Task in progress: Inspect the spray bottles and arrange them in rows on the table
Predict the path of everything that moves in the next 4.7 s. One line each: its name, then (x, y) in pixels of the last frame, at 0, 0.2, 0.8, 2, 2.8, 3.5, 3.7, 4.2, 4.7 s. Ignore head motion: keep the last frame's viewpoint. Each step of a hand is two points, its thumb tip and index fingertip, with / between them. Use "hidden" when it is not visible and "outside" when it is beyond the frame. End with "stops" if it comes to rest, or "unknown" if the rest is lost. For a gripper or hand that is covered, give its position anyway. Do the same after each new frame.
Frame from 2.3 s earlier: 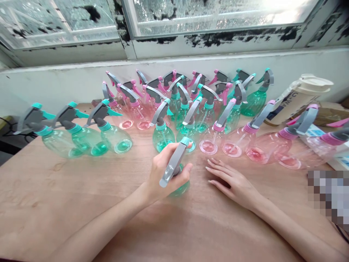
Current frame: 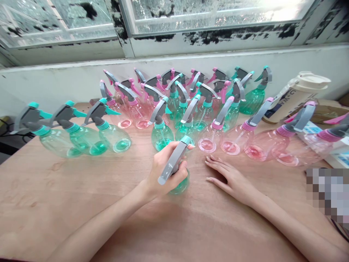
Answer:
green spray bottle: (177, 173) (176, 173) (179, 171) (168, 170) (136, 134) stops
green spray bottle: (161, 130) (161, 130) (161, 130) (161, 130) (161, 130) (161, 130) (161, 130) (162, 132) (165, 169)
left hand: (184, 163)/(190, 152) (187, 160)/(187, 157) (186, 160)/(190, 143) (172, 160)/(173, 152) (137, 119)/(136, 124) (122, 140)/(112, 126) (125, 150)/(120, 140) (167, 132)/(157, 123) (171, 175)/(164, 158)

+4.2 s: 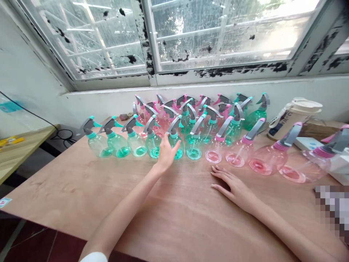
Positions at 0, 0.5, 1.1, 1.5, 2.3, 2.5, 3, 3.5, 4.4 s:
green spray bottle: (175, 141) (177, 170) (183, 179) (185, 173) stops
left hand: (180, 141)/(172, 133) (182, 173)/(177, 160) (197, 171)/(197, 157) (196, 164)/(198, 154) (193, 162)/(198, 152) (192, 163)/(198, 151) (192, 164)/(199, 152) (194, 161)/(195, 160) (193, 162)/(194, 144)

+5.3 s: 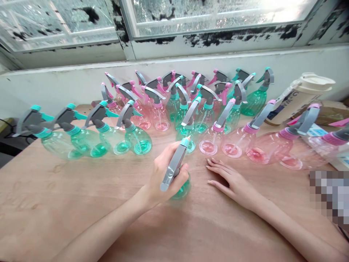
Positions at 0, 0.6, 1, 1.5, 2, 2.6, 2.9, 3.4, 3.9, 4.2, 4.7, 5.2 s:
green spray bottle: (178, 177) (179, 177) (178, 177) (180, 176) (180, 176) (179, 177) (178, 173) (161, 143) (163, 132) stops
left hand: (185, 165)/(190, 149) (186, 165)/(191, 146) (189, 164)/(192, 160) (190, 166)/(191, 147) (188, 164)/(192, 149) (191, 164)/(191, 160) (183, 161)/(187, 145) (164, 127)/(160, 135) (163, 115)/(162, 122) (163, 115)/(163, 117) (163, 129)/(153, 115) (189, 139)/(181, 125)

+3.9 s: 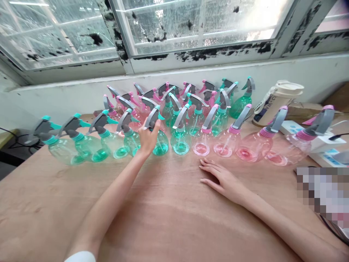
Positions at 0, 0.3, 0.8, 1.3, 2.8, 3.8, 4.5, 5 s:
green spray bottle: (179, 135) (179, 135) (179, 135) (179, 135) (180, 170) (181, 167) stops
left hand: (158, 121)/(157, 127) (158, 121)/(158, 123) (158, 133)/(149, 121) (180, 141)/(174, 129) (192, 160)/(192, 151) (187, 158)/(191, 146) (189, 155)/(190, 145) (187, 156)/(189, 145)

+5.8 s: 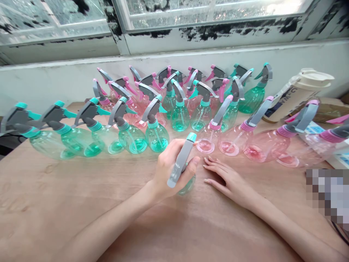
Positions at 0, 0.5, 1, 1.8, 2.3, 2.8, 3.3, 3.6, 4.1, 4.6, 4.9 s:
green spray bottle: (184, 172) (184, 172) (183, 174) (184, 173) (183, 174) (185, 172) (185, 173) (186, 174) (185, 164) (185, 130) (183, 129)
left hand: (197, 159)/(199, 150) (196, 160)/(197, 148) (202, 161)/(196, 161) (200, 162)/(199, 151) (203, 163)/(198, 157) (199, 159)/(200, 149) (201, 167)/(194, 145) (202, 172)/(188, 143) (189, 160)/(183, 155) (188, 125)/(182, 120) (187, 121)/(181, 120)

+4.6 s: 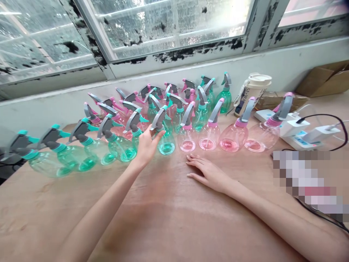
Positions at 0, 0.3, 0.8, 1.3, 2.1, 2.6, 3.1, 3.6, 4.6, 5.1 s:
pink spray bottle: (187, 134) (187, 134) (187, 134) (187, 134) (185, 147) (172, 174) (173, 173) (175, 167) stops
left hand: (165, 130)/(162, 127) (164, 128)/(161, 128) (161, 142)/(156, 130) (182, 143)/(178, 132) (189, 146)/(185, 141) (175, 177)/(170, 164) (186, 170)/(180, 145) (180, 160)/(184, 141) (181, 161)/(185, 145) (182, 160)/(184, 145)
right hand: (189, 176)/(185, 165) (189, 176)/(185, 166) (190, 176)/(185, 166) (189, 177)/(185, 168) (199, 165)/(200, 165) (197, 164)/(195, 160) (191, 171)/(189, 164) stops

